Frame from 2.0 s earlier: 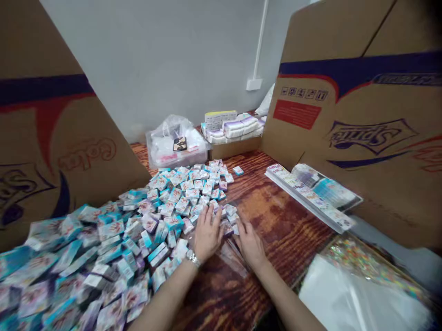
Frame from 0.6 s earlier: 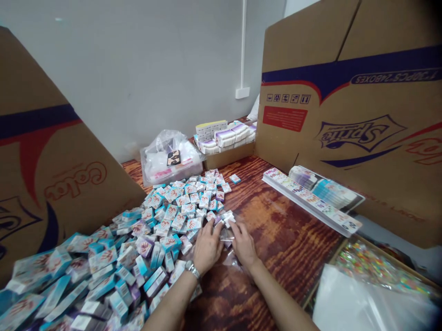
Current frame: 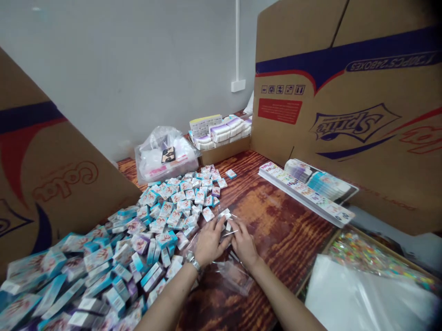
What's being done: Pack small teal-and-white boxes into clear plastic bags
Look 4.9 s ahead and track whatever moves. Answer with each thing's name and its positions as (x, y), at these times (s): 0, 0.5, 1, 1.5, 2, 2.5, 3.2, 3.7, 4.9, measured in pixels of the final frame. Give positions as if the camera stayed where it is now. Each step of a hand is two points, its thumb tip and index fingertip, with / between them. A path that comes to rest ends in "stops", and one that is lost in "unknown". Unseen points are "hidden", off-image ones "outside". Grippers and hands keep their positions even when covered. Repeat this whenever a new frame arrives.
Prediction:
clear plastic bag: (229, 253) (228, 249) (229, 248) (228, 250) (224, 249) (218, 250) (217, 253) (219, 253) (217, 246)
bunch of purple-and-white boxes: (224, 222) (223, 219) (222, 219) (221, 220) (217, 220) (213, 224) stops
left hand: (229, 236)/(226, 217) (227, 232)/(225, 213) (225, 230)/(224, 212) (215, 234)/(223, 213) (212, 233)/(216, 212) (199, 243)/(202, 228) (199, 246)/(201, 229) (204, 243)/(209, 230) (204, 247)/(209, 233)
right hand: (234, 233)/(228, 220) (232, 229)/(228, 215) (232, 230)/(227, 217) (227, 237)/(220, 233) (226, 230)/(223, 223) (224, 239)/(219, 225) (224, 244)/(220, 233) (221, 240)/(216, 229) (216, 242)/(213, 237)

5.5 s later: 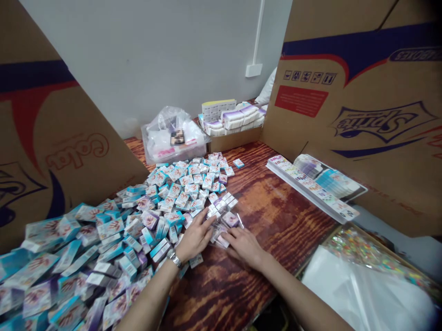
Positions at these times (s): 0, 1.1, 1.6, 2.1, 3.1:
left hand: (213, 229)/(218, 217) (208, 236)/(206, 216) (205, 231)/(201, 212) (236, 267)/(217, 240) (247, 276)/(245, 278)
right hand: (229, 248)/(221, 236) (219, 225)/(216, 217) (213, 236)/(209, 225) (209, 230)/(199, 222) (209, 233)/(200, 223)

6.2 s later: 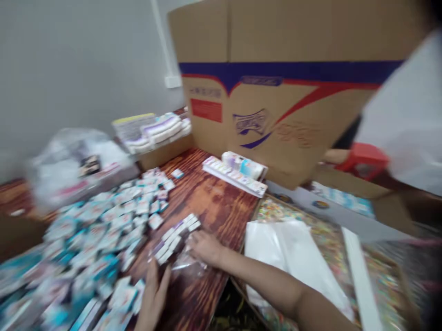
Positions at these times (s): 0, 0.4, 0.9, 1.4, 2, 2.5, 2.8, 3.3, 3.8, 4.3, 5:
right hand: (184, 256)/(189, 250) (191, 251)/(188, 248) (190, 255)/(185, 251) (187, 244)/(180, 241) (189, 241)/(180, 235) (190, 236)/(181, 228) (191, 236)/(182, 229) (195, 253)/(182, 243) outside (124, 312)/(112, 313) outside/(119, 322)

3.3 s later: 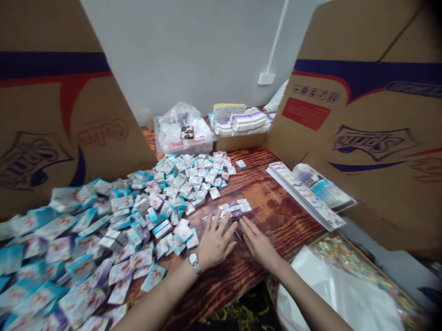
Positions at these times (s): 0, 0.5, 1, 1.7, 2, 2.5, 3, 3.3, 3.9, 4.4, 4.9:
stack of teal-and-white boxes: hidden hidden (189, 263) (188, 272) (185, 282) (190, 277) (197, 281) (224, 286) (275, 250) (239, 236) (236, 224)
left hand: (234, 242)/(239, 224) (180, 262)/(180, 243) (183, 277)/(185, 254) (181, 292)/(183, 263) (168, 291)/(167, 263) (192, 291)/(188, 262) (201, 288)/(189, 253) (223, 295)/(208, 253) (251, 262)/(245, 237) (234, 254)/(234, 236) (241, 260)/(241, 244)
right hand: (249, 237)/(240, 222) (200, 265)/(187, 257) (189, 240)/(182, 235) (190, 258)/(186, 243) (189, 287)/(177, 274) (182, 278)/(184, 263) (196, 310)/(193, 262) (216, 309)/(211, 269) (273, 257)/(271, 236) (238, 242)/(234, 227) (235, 230)/(233, 215)

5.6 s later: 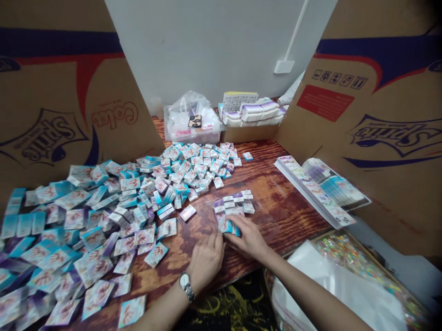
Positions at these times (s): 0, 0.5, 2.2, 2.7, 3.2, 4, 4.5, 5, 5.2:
clear plastic bag: (235, 222) (234, 224) (223, 233) (224, 229) (222, 226) (230, 242) (229, 242) (231, 244) (232, 245)
bunch of purple-and-white boxes: (233, 203) (233, 203) (224, 208) (223, 206) (221, 201) (229, 215) (229, 214) (232, 215) (233, 216)
stack of teal-and-white boxes: (230, 227) (220, 228) (208, 225) (205, 224) (203, 222) (209, 236) (211, 234) (211, 238) (212, 231)
left hand: (222, 245)/(223, 237) (211, 247)/(216, 250) (204, 230)/(206, 213) unknown
right hand: (229, 233)/(225, 218) (219, 225)/(220, 214) (216, 225)/(210, 217) (216, 218)/(210, 210) (214, 216)/(204, 209) (214, 233)/(207, 215) stops

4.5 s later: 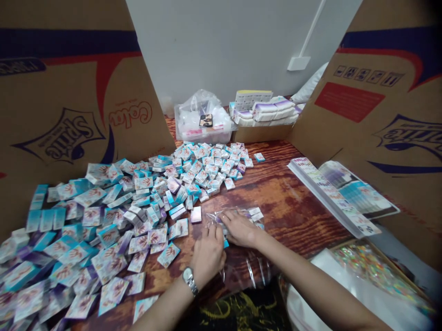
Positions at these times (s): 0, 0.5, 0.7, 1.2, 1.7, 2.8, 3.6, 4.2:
bunch of purple-and-white boxes: (241, 217) (244, 219) (246, 220) (247, 219) (246, 220) (247, 218) stops
stack of teal-and-white boxes: (224, 238) (224, 241) (226, 235) (226, 239) (225, 238) (222, 232) (228, 232) (231, 229)
left hand: (218, 250)/(222, 230) (217, 252)/(221, 220) (222, 248)/(230, 229) (224, 251)/(235, 242) (226, 247)/(223, 226) (218, 236)/(223, 211) (226, 236)/(230, 207) (229, 229)/(235, 208)
right hand: (229, 234)/(218, 218) (230, 237)/(222, 221) (229, 237)/(219, 219) (230, 238)/(220, 217) (229, 236)/(220, 216) (228, 238)/(220, 217) (235, 239)/(224, 216) (238, 235)/(229, 216)

